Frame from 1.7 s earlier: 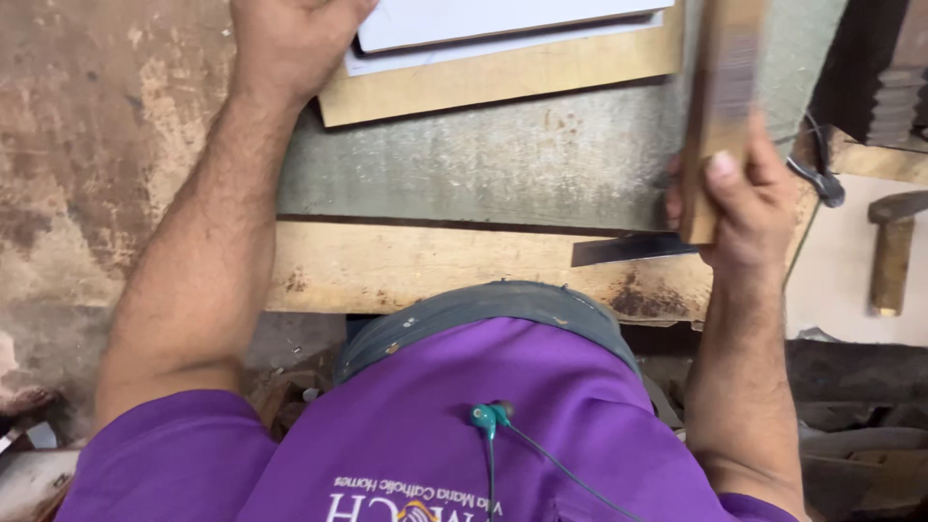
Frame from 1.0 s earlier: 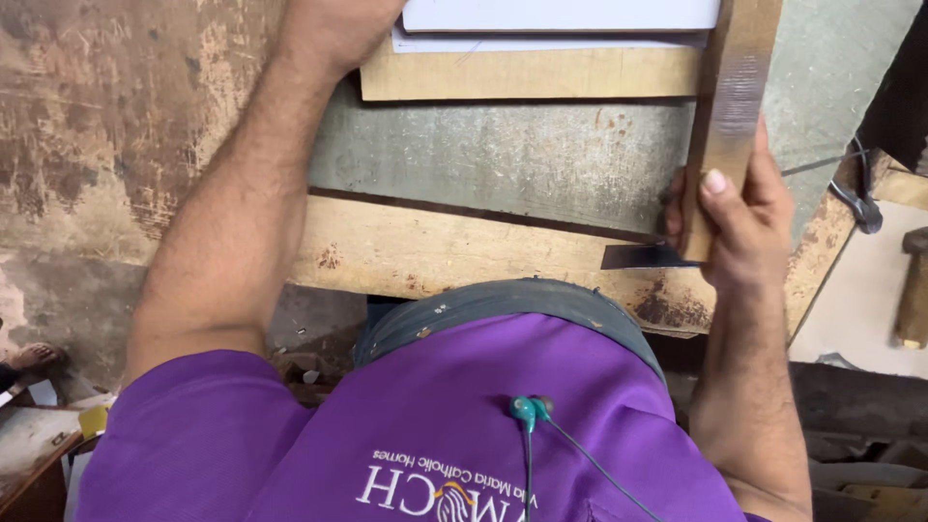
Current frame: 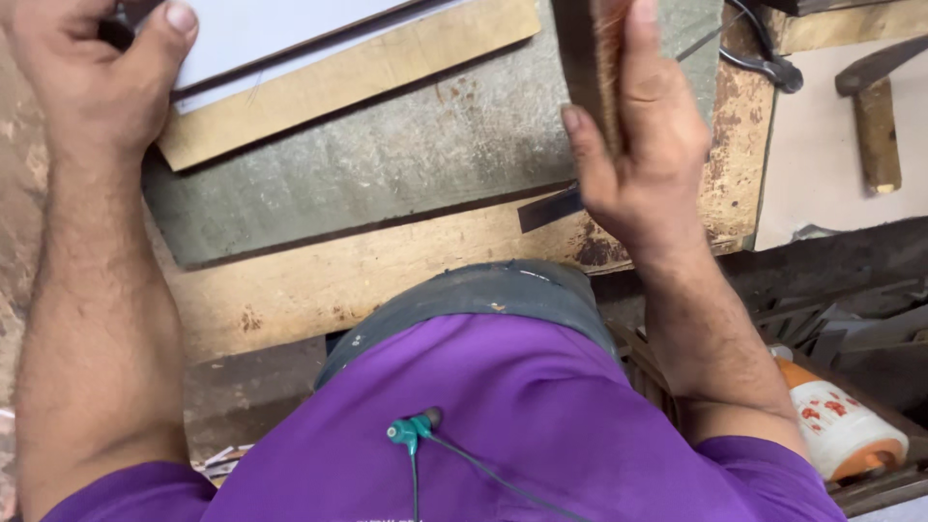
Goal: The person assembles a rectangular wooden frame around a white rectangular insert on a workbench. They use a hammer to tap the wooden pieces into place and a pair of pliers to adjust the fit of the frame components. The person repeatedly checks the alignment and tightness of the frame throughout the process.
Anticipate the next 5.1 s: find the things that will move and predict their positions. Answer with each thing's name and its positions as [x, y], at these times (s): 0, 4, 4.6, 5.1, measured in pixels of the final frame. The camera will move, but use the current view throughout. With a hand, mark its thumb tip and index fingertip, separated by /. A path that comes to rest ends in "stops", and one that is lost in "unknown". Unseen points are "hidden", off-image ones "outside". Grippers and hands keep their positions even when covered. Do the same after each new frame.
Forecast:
plywood board with white insert and metal outline: [331, 36] hidden outside outside
long wooden block: [597, 58] [409, 13] outside [273, 116]
right hand: [560, 104]/[608, 15] [496, 107]/outside [541, 54]/outside [411, 193]/[371, 115]

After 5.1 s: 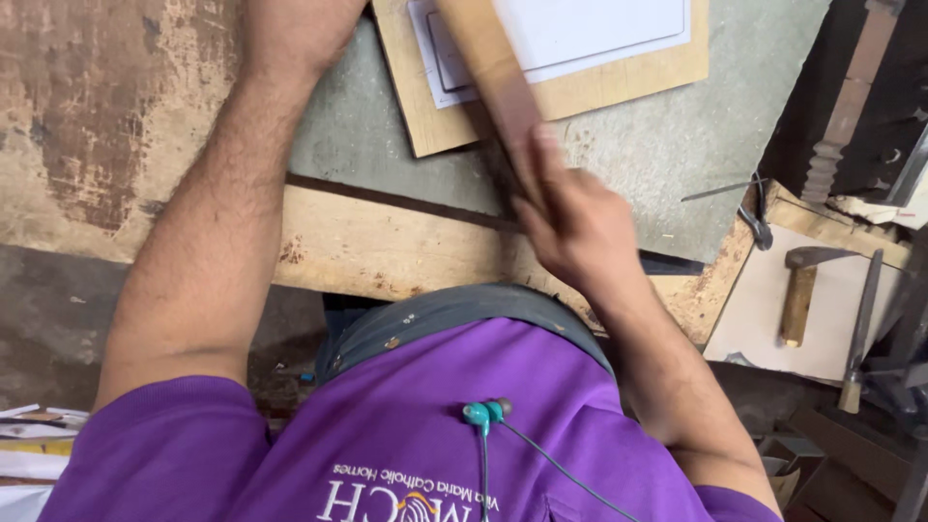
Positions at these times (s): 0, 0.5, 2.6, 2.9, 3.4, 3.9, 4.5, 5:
plywood board with white insert and metal outline: [548, 30] [556, 26] [540, 54] stops
long wooden block: [500, 87] [535, 79] [746, 66] stops
hammer with wooden handle: [798, 290] [798, 290] hidden outside outside outside [601, 12] [755, 55]
right hand: [523, 200]/[556, 125] [549, 199]/[591, 111] unknown

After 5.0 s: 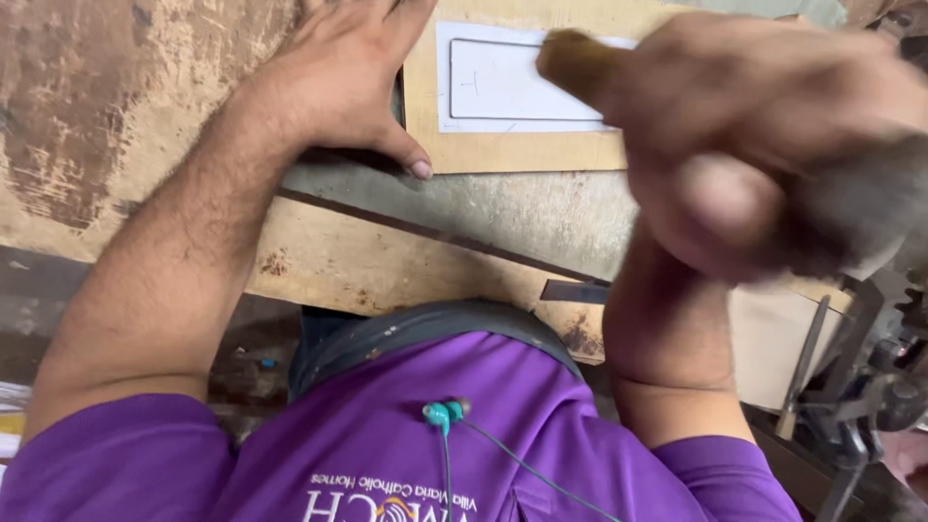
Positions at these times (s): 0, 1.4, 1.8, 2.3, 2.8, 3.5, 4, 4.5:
plywood board with white insert and metal outline: [548, 87] [548, 87] [548, 87] [548, 87] [568, 94] [520, 151] [519, 157] [534, 163]
hammer with wooden handle: [754, 160] outside outside outside [471, 200] [703, 387] [695, 361] [691, 354]
left hand: [421, 186]/outside [420, 182]/outside [410, 174]/outside [403, 60]/outside [410, 44]/outside [463, 196]/[460, 141] [491, 220]/[483, 171] [488, 190]/[499, 140]
right hand: [587, 133]/[633, 133] [852, 87]/[841, 101] [927, 23]/[889, 59] [509, 1]/[546, 20] [417, 220]/[473, 210] [662, 349]/[672, 350] [661, 357]/[677, 347] [712, 277]/[741, 254]

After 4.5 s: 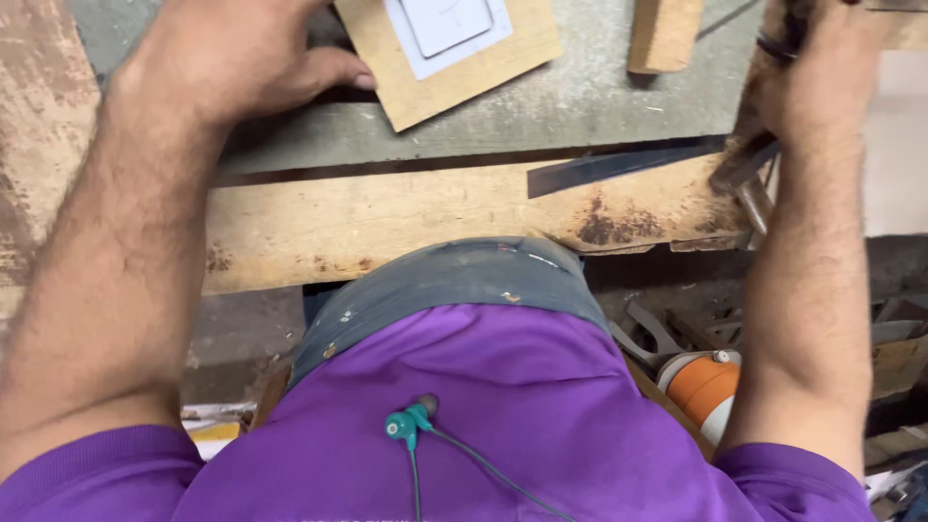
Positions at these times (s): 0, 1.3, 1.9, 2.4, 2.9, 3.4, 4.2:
plywood board with white insert and metal outline: [450, 26] [484, 39] [487, 36] [483, 40] [471, 16] stops
black pliers: [783, 36] outside [539, 19] outside outside outside outside
left hand: [374, 82]/[364, 11] [407, 109]/[400, 6] [401, 105]/[395, 3] [400, 110]/[398, 5] [406, 107]/[399, 0] [402, 114]/[403, 6] [408, 106]/[400, 3]
right hand: [780, 75]/[814, 21] outside [611, 52]/[641, 11] [617, 21]/outside outside outside outside

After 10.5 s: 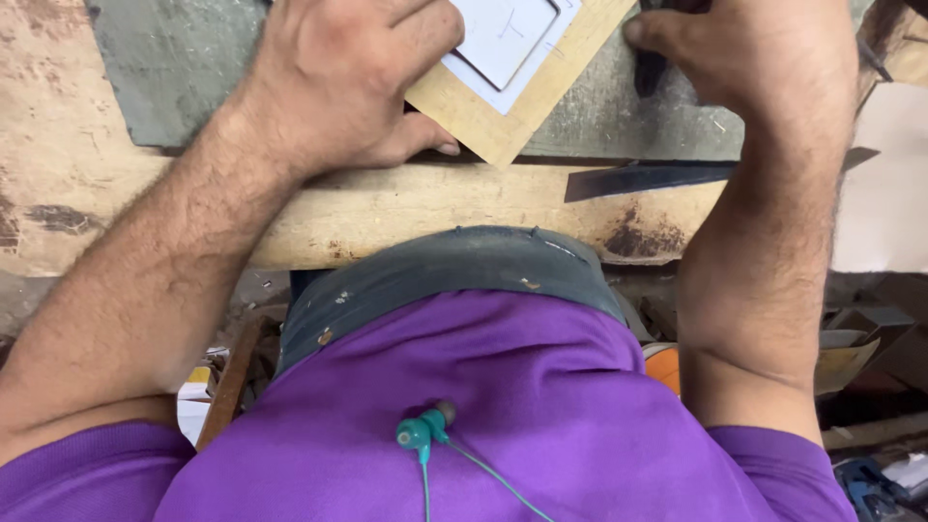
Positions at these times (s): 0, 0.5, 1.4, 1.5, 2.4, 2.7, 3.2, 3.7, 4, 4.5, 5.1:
plywood board with white insert and metal outline: [505, 41] [503, 39] [496, 35] [491, 32] [496, 36] [503, 38] [495, 39] [493, 31] stops
black pliers: [651, 43] [724, 81] [567, 55] [553, 51] [542, 49] [590, 66] [594, 58] [577, 40] [569, 34] [558, 8] [555, 19]
left hand: [452, 138]/[425, 58] [460, 139]/[423, 55] [447, 147]/[417, 50] [447, 146]/[413, 51] [461, 127]/[422, 54] [466, 126]/[423, 52] [450, 131]/[423, 50] [449, 129]/[411, 54] [421, 105]/[401, 57] [437, 118]/[406, 58] [445, 114]/[404, 56]
right hand: [636, 34]/[674, 2] [741, 73]/[738, 52] [637, 120]/outside [619, 104]/outside [601, 28]/[625, 17] [667, 77]/[725, 34] [666, 37]/[735, 8] [652, 81]/outside [660, 30]/outside outside [649, 43]/outside

